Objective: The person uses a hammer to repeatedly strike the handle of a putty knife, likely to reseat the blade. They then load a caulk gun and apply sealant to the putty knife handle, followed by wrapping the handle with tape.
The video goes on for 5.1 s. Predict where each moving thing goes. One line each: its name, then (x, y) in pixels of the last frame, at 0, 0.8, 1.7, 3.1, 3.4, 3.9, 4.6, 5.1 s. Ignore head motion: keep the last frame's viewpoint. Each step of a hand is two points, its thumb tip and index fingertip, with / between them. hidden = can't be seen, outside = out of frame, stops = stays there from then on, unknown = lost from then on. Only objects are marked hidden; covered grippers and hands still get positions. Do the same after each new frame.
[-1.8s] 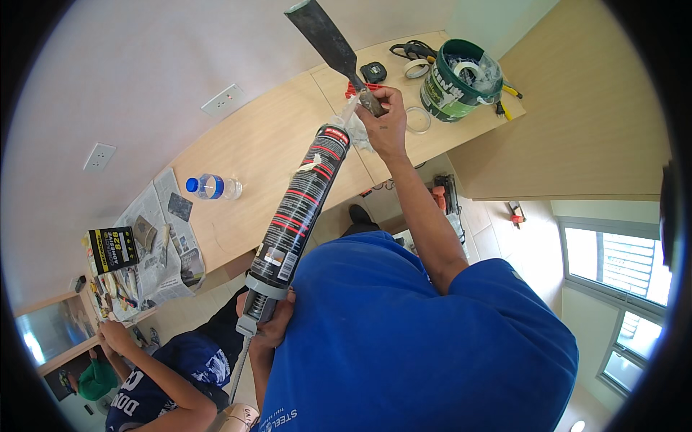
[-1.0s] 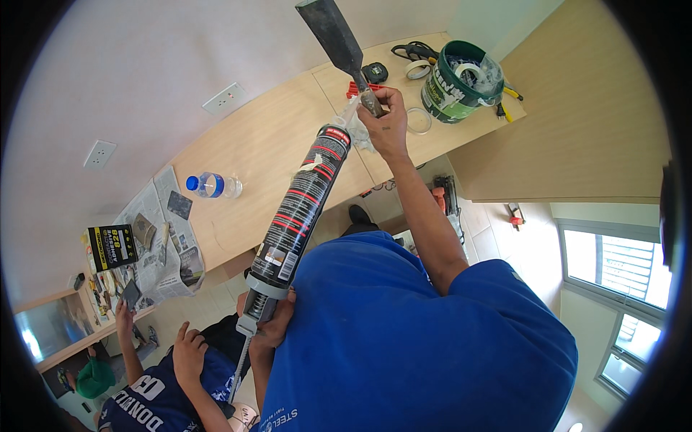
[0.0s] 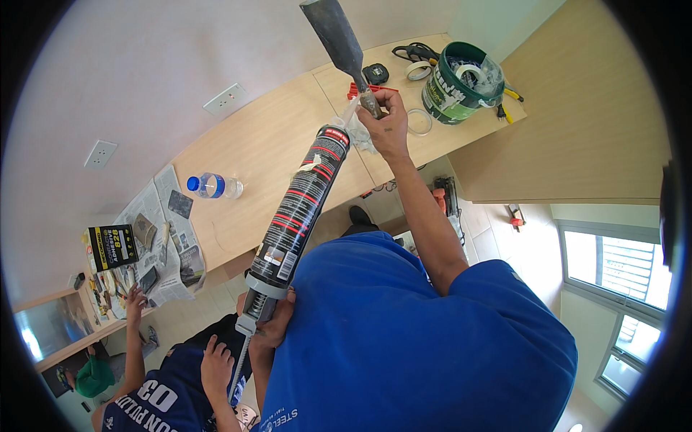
right hand: (357, 108)/(372, 99) (356, 107)/(370, 98) (355, 108)/(369, 98) (355, 111)/(369, 99) (351, 110)/(366, 95) (358, 111)/(367, 109) (349, 121)/(360, 105) (351, 109)/(364, 98)

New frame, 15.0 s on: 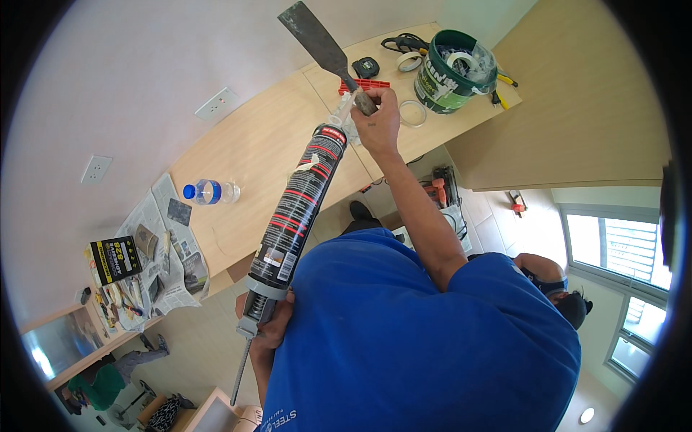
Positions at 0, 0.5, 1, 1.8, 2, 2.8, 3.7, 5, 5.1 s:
caulk gun with black sealant cartridge: (293, 217) (296, 217) (295, 218) (296, 218) (295, 217) (293, 217) (293, 217) (276, 214) (270, 211)
wide-bladed putty knife: (335, 62) (336, 61) (334, 63) (331, 63) (332, 63) (335, 60) (337, 60) (365, 62) (368, 62)
right hand: (355, 107)/(370, 94) (356, 108)/(371, 95) (357, 109)/(371, 96) (352, 108)/(368, 95) (353, 108)/(369, 95) (351, 107)/(368, 94) (350, 109)/(366, 97) (362, 105)/(361, 95) (369, 100)/(361, 94)

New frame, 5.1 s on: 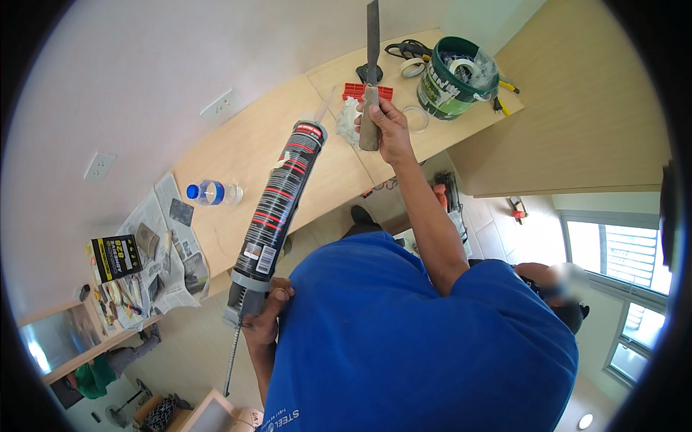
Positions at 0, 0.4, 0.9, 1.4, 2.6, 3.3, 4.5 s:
caulk gun with black sealant cartridge: (272, 212) (273, 210) (306, 217) (307, 216) (307, 217) (307, 216) (276, 183)
wide-bladed putty knife: (372, 68) (389, 75) (391, 65) (381, 66) (380, 65) (382, 64) (433, 87)
left hand: (283, 292)/(283, 291) (277, 293)/(278, 292) (294, 292)/(288, 285) (292, 290)/(292, 285) (294, 292)/(294, 289) (294, 293)/(294, 290) (257, 234)/(265, 236)
right hand: (372, 105)/(364, 99) (385, 108)/(378, 104) (372, 111)/(378, 107) (367, 114)/(374, 109) (366, 114)/(374, 110) (367, 115)/(373, 108) (410, 131)/(414, 122)

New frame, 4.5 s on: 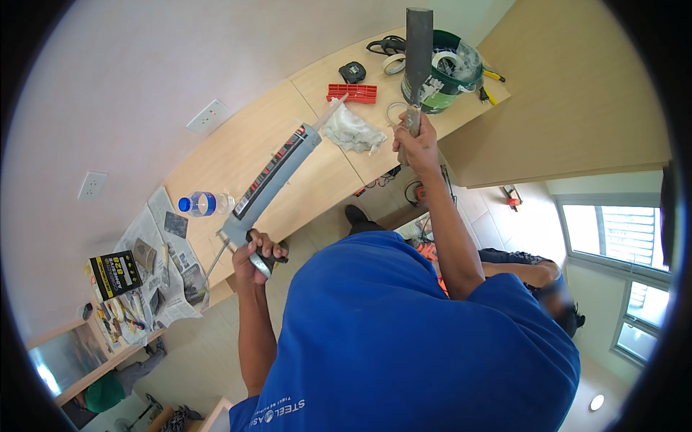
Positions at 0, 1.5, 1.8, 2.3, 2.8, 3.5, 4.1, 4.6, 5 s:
caulk gun with black sealant cartridge: (267, 189) (293, 165) stops
wide-bladed putty knife: (416, 82) (484, 122) (497, 151) (500, 166) (470, 144) (349, 98) (183, 283) (185, 341) (195, 366)
small flat pale yellow strip: hidden hidden hidden hidden hidden (269, 181) (216, 338) (228, 362) (219, 379)
left hand: (251, 242)/(259, 243) (315, 147)/(311, 148) (380, 87)/(375, 86) (381, 88)/(373, 81) (381, 81)/(376, 74) (262, 185)/(259, 165) (218, 347)/(212, 336) (228, 365)/(229, 357) (222, 385)/(222, 379)
right hand: (396, 127)/(400, 118) (450, 158)/(456, 151) (462, 183)/(468, 176) (464, 196)/(470, 189) (446, 186)/(450, 180) (358, 170)/(352, 154) (236, 313)/(225, 302) (224, 351)/(217, 344) (231, 366)/(221, 360)

